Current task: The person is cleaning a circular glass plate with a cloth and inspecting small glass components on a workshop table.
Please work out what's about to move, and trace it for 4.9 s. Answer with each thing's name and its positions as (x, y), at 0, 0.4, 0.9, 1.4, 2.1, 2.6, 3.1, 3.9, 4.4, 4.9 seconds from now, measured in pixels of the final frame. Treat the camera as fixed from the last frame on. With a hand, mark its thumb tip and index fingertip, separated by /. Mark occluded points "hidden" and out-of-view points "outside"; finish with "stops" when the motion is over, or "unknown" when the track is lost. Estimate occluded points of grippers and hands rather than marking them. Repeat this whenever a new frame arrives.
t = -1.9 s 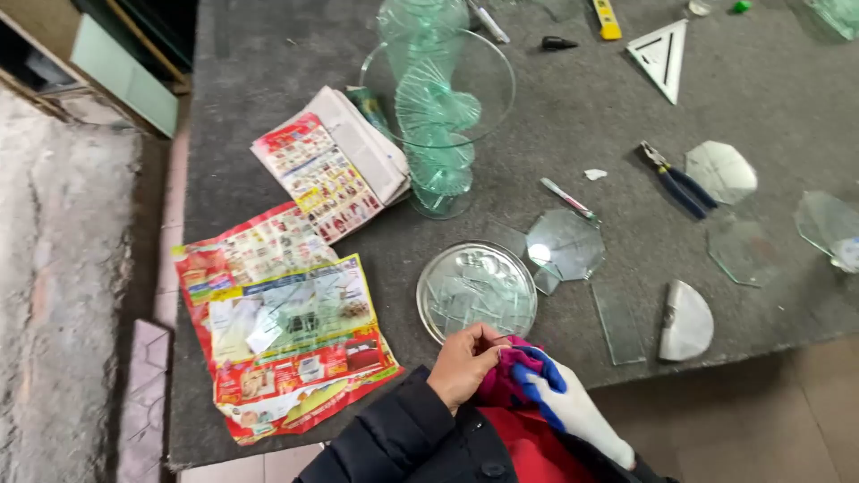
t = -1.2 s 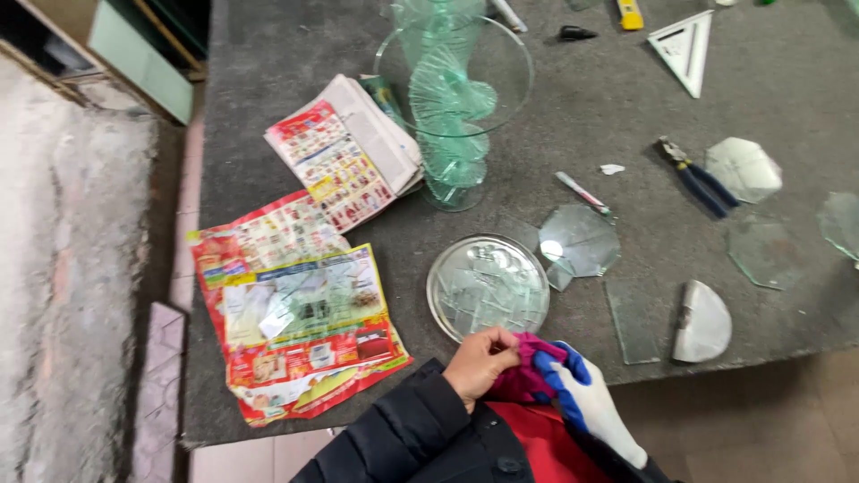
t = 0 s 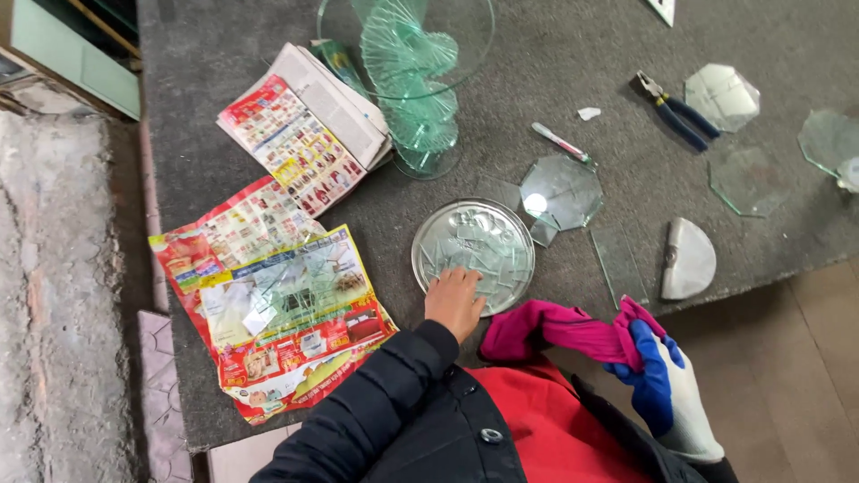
magenta cloth: (566, 330) (550, 335) (565, 343) (561, 342) (561, 342) (558, 342) (560, 343) (541, 322) (545, 301) (646, 220)
small clear glass piece: hidden hidden hidden hidden hidden hidden (522, 262) (518, 306) (534, 287) (630, 251)
left hand: (483, 297)/(478, 281) (494, 299)/(486, 274) (524, 258)/(505, 250) (524, 262)/(520, 264) (527, 257)/(524, 248) (522, 259)/(527, 249) (522, 265)/(526, 265) (524, 320)/(523, 314) (533, 289)/(530, 295) (645, 262)/(626, 264)
right hand: (630, 361)/(633, 318) (593, 384)/(603, 334) (642, 354)/(629, 344) (603, 387)/(627, 344) (595, 388)/(617, 349) (595, 390)/(616, 351) (593, 389)/(623, 345) (548, 316)/(525, 288) (559, 294)/(546, 278) (724, 270)/(642, 231)

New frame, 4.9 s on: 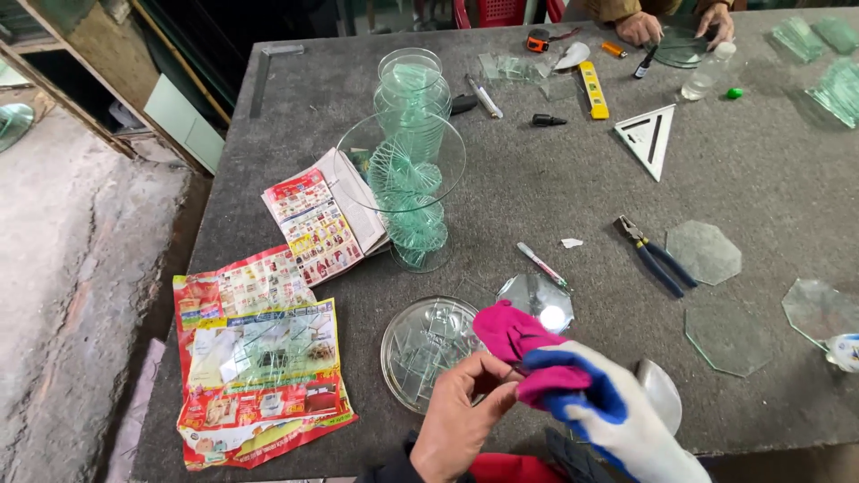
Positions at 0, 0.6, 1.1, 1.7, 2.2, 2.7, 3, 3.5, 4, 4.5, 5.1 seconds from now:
magenta cloth: (523, 349) (544, 383) (535, 381) (507, 379) (523, 388) (516, 391) (530, 391) (514, 398) (528, 397) (516, 399) (573, 407)
small clear glass piece: (517, 374) (518, 371) (515, 381) (497, 391) (506, 383) (509, 402) (515, 385) (506, 386) (506, 376) (411, 374) hidden
left hand: (523, 387)/(515, 386) (507, 363)/(507, 361) (520, 394)/(516, 394) (510, 399)/(501, 401) (509, 387)/(506, 391) (523, 404)/(513, 408) (514, 388)/(506, 391) (508, 390)/(506, 396) (506, 379)/(503, 382) (402, 370)/(406, 370) (446, 373)/(453, 370)
right hand: (564, 407)/(530, 359) (572, 372)/(559, 351) (529, 385)/(524, 388) (522, 392)/(505, 378) (548, 396)/(534, 387) (527, 411)/(528, 419) (558, 380)/(542, 366) (515, 408)/(512, 407) (523, 400)/(512, 377) (551, 395)/(541, 392) (642, 412)/(627, 382)

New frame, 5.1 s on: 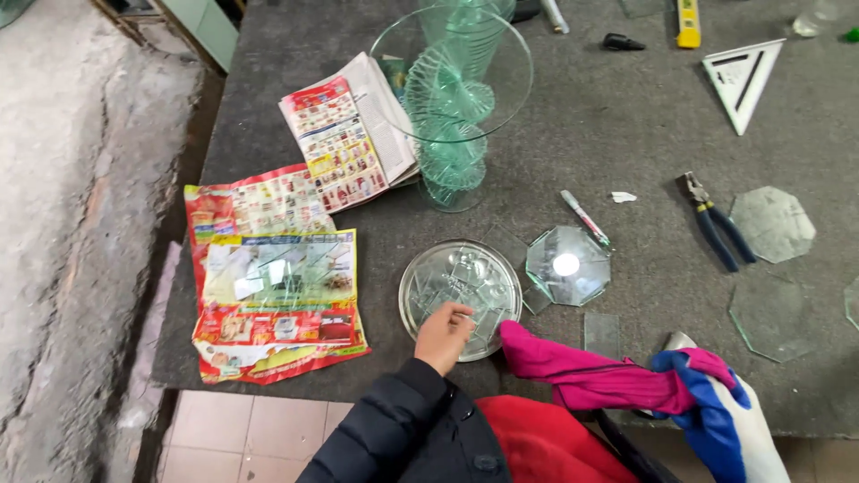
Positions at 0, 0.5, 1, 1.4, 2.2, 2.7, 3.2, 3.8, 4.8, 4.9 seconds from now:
magenta cloth: (597, 374) (609, 378) (599, 377) (591, 361) (602, 348) (539, 339) (525, 319) (537, 317) (525, 345) (520, 342)
small clear glass piece: hidden hidden hidden hidden (545, 346) (511, 333) (536, 354) (429, 367) (505, 348) (505, 349)
left hand: (465, 320)/(472, 317) (484, 292)/(494, 293) (485, 291)/(494, 293) (497, 290)/(497, 281) (538, 340)/(538, 345) (554, 354)/(553, 339) (533, 350)/(533, 352) (432, 367)/(434, 356) (513, 354)/(521, 346) (515, 353)/(525, 344)
right hand: (674, 391)/(666, 360) (662, 396)/(654, 366) (660, 402)/(635, 364) (654, 349)/(632, 341) (693, 341)/(673, 318) (596, 376)/(554, 351) (570, 349)/(561, 339) (476, 338)/(464, 306) (545, 353)/(526, 346) (532, 359)/(536, 326)

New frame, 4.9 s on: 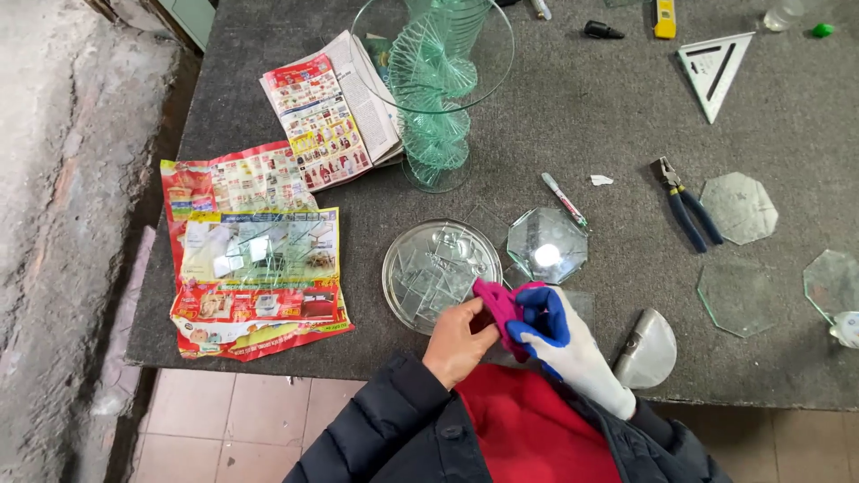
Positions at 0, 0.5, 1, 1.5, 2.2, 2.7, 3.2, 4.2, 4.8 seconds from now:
magenta cloth: (505, 311) (512, 305) (519, 311) (508, 301) (511, 325) (507, 320) (499, 303) (510, 320) (565, 344)
small clear glass piece: (490, 319) (495, 312) (505, 319) (498, 310) (476, 319) (474, 313) (473, 306) (492, 310) hidden
left hand: (500, 324)/(510, 315) (500, 322)/(495, 315) (506, 328)/(504, 324) (497, 314)/(497, 310) (471, 321)/(474, 317) (473, 304)/(471, 311) (484, 305)/(485, 309) (492, 312)/(489, 318) (347, 277)/(352, 283)
right hand: (517, 327)/(521, 297) (526, 324)/(522, 303) (529, 323)/(530, 300) (510, 314)/(509, 294) (535, 315)/(533, 303) (529, 309)/(521, 285) (501, 329)/(496, 280) (510, 318)/(513, 329) (618, 340)/(621, 335)

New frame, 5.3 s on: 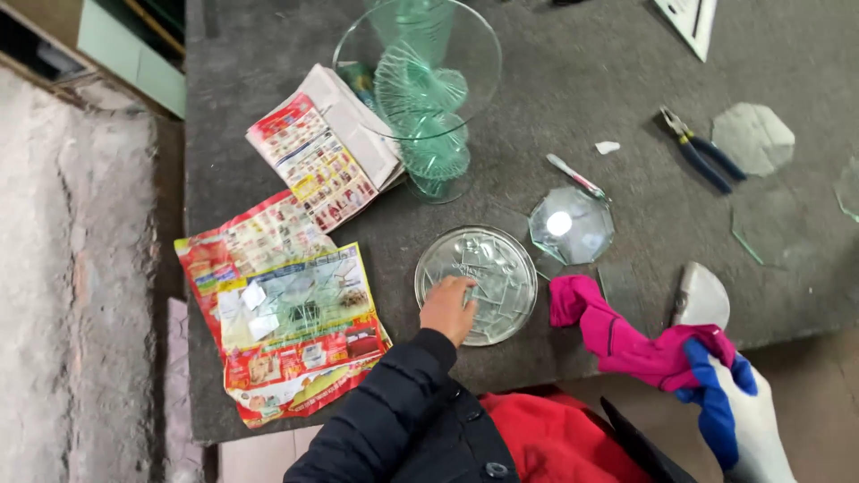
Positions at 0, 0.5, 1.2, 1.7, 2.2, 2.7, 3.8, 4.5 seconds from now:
magenta cloth: (628, 341) (608, 352) (589, 338) (546, 341) (540, 339) (547, 335) (549, 348) (554, 344)
small clear glass piece: hidden hidden (474, 237) (504, 331) (489, 327) (483, 336) (493, 351) (492, 346)
left hand: (473, 300)/(473, 286) (464, 247)/(475, 229) (476, 241)/(476, 247) (502, 334)/(502, 340) (487, 333)/(489, 330) (482, 344)/(482, 338) (494, 354)/(481, 362) (491, 348)/(485, 355)
right hand: (697, 355)/(688, 345) (657, 376)/(647, 369) (629, 349)/(617, 334) (517, 351)/(497, 326) (512, 353)/(502, 321) (494, 356)/(493, 341) (501, 370)/(497, 368) (496, 365)/(504, 370)

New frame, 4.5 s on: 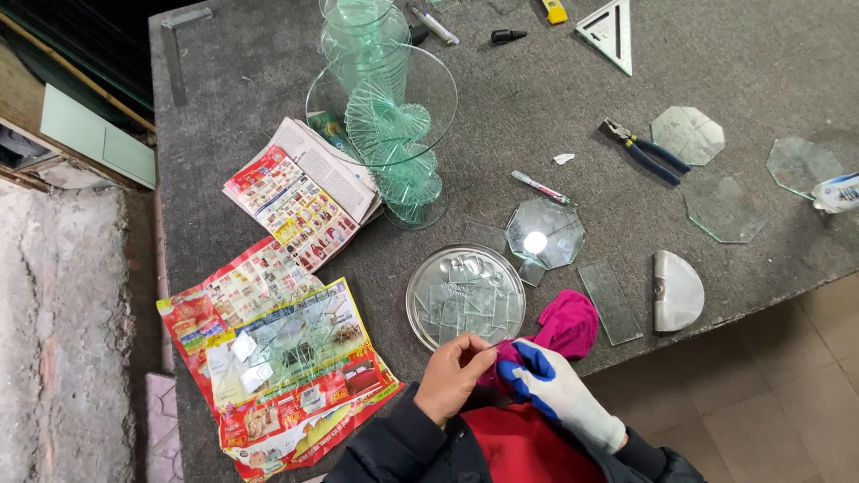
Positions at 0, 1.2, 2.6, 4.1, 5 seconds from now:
small clear glass piece: (495, 349) (475, 348) hidden hidden hidden
small clear glass piece: hidden hidden hidden (488, 329) (523, 367)
left hand: (494, 352)/(489, 359) (466, 328)/(469, 330) (440, 335)/(442, 331) (491, 344)/(490, 340) (519, 367)/(517, 357)
right hand: (502, 366)/(511, 370) (519, 342)/(512, 351) (565, 353)/(568, 352) (601, 358)/(596, 368) (535, 353)/(525, 332)

